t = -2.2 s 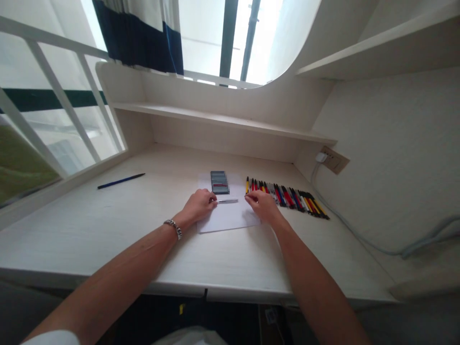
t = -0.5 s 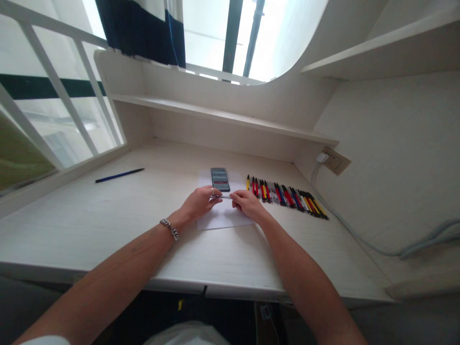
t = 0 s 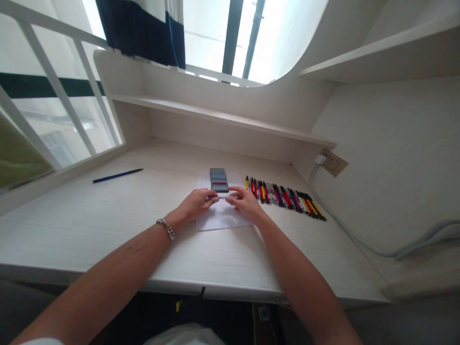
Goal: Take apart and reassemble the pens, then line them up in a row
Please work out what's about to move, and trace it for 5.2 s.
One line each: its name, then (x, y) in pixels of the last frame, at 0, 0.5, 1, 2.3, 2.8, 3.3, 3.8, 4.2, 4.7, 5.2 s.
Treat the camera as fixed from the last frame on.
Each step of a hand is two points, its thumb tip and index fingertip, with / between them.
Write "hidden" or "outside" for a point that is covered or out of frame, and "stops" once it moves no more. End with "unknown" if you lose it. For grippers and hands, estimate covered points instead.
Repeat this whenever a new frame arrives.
left hand: (218, 199)/(218, 201) (219, 199)/(219, 201) (218, 199)/(219, 200) (203, 199)/(212, 195) (204, 199)/(213, 196) (202, 199)/(211, 195) (207, 199)/(214, 197) (206, 195)/(212, 192) (210, 194)/(213, 195) (219, 201)/(225, 200)
right hand: (226, 197)/(226, 195) (229, 194)/(228, 200) (227, 197)/(226, 195) (237, 195)/(236, 193) (229, 198)/(227, 192) (234, 199)/(231, 199) (230, 196)/(226, 194) (235, 196)/(231, 196) (235, 198)/(232, 196) (221, 193)/(218, 200)

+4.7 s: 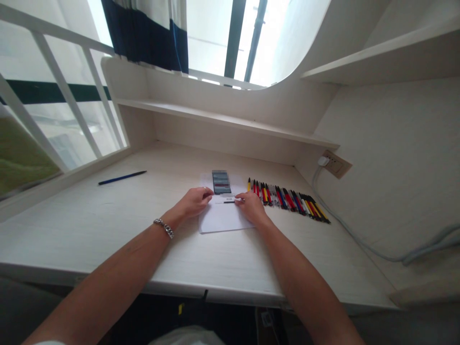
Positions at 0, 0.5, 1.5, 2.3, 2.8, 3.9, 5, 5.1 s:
left hand: (212, 196)/(215, 197) (221, 203)/(227, 202) (221, 207)/(226, 204) (220, 201)/(220, 202) (222, 203)/(223, 205) (219, 202)/(221, 200) (220, 212)/(221, 208) (219, 207)/(218, 207)
right hand: (237, 201)/(235, 198) (223, 195)/(220, 202) (224, 207)/(221, 203) (230, 205)/(225, 204) (222, 204)/(219, 203) (226, 204)/(225, 200) (235, 213)/(233, 208) (236, 212)/(234, 207)

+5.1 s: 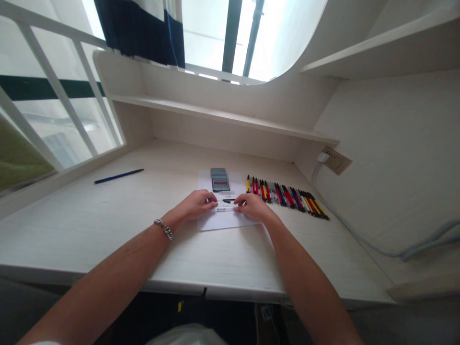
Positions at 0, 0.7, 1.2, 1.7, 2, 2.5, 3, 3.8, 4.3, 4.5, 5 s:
left hand: (218, 204)/(217, 204) (214, 198)/(215, 200) (219, 201)/(220, 199) (217, 201)/(217, 199) (218, 203)/(219, 201) (221, 204)/(221, 202) (219, 198)/(218, 195) (219, 204)/(221, 200) (220, 200)/(220, 198) (217, 196)/(217, 194) (215, 194)/(215, 192)
right hand: (236, 209)/(233, 205) (235, 210)/(232, 206) (228, 201)/(225, 197) (231, 197)/(229, 197) (230, 196)/(226, 195) (227, 197)/(223, 193) (232, 202)/(229, 202) (230, 196)/(224, 195) (232, 194)/(228, 191) (237, 197)/(234, 195) (237, 197)/(235, 199)

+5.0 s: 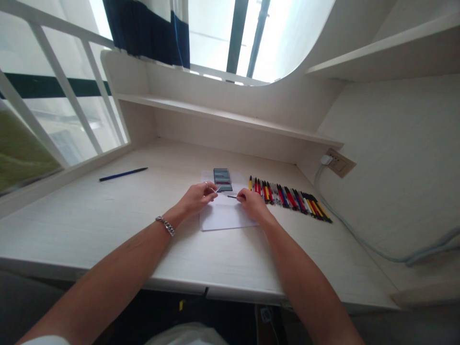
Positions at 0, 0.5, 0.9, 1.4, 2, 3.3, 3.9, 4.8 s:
silver-grey click pen: (230, 196) (229, 192) (231, 192) (225, 198) (220, 190) (224, 193) (224, 192) (228, 190)
left hand: (218, 195)/(217, 192) (217, 196)/(219, 192) (217, 198)/(218, 194) (220, 203)/(222, 200) (216, 197)/(216, 196) stops
right hand: (240, 198)/(237, 199) (243, 192)/(238, 193) (244, 192)/(239, 192) (231, 196)/(227, 197) (233, 198)/(231, 199) (237, 195)/(232, 189) (239, 195)/(234, 193) (251, 191)/(244, 188)

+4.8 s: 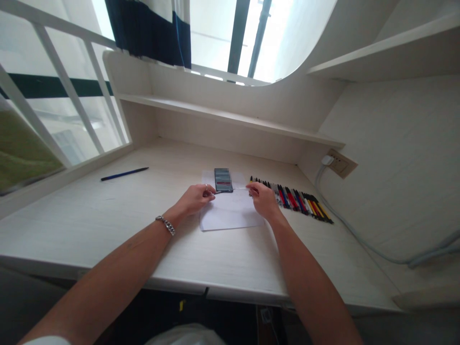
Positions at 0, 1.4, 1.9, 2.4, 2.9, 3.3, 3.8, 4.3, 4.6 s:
silver-grey click pen: (229, 190) (227, 195) (227, 195) (228, 194) (228, 197) (228, 196) (229, 197) (229, 196) (264, 189)
left hand: (215, 197)/(217, 195) (218, 200)/(221, 198) (219, 199)/(221, 197) (219, 198)/(220, 197) (219, 199)/(221, 198) (219, 200)/(220, 198) (219, 201)/(221, 196) (227, 205)/(226, 187) (220, 198)/(217, 189)
right hand: (252, 191)/(245, 188) (240, 196)/(236, 195) (237, 195)/(237, 195) (238, 197)/(238, 190) (237, 197)/(237, 197) (237, 196)/(237, 201) (240, 199)/(238, 199) (229, 201)/(226, 200) (277, 170)/(264, 187)

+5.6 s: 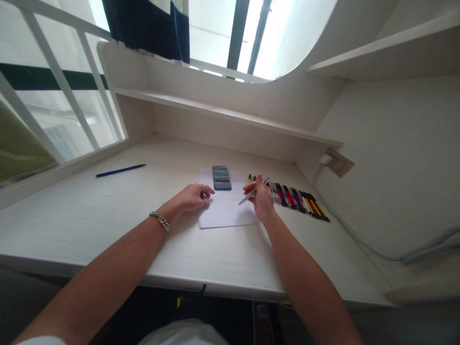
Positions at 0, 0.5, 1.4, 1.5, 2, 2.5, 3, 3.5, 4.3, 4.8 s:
silver-grey click pen: (252, 192) (234, 196) (231, 196) (232, 195) (227, 193) (222, 196) (240, 186) (327, 201) (324, 207) hidden
left hand: (208, 204)/(214, 195) (208, 206)/(214, 196) (208, 206)/(214, 196) (209, 206)/(214, 196) (218, 199)/(216, 199) (214, 196)/(214, 194) (213, 201)/(215, 193) (214, 202)/(214, 198) (210, 193)/(210, 191) (153, 178)/(156, 177)
right hand: (259, 172)/(249, 188) (222, 195)/(225, 197) (220, 196)/(221, 200) (222, 192)/(223, 197) (239, 179)/(235, 188) (233, 194)/(230, 199) (248, 193)/(244, 193) (334, 208)/(333, 207) (328, 207)/(327, 206) (238, 204)/(235, 202)

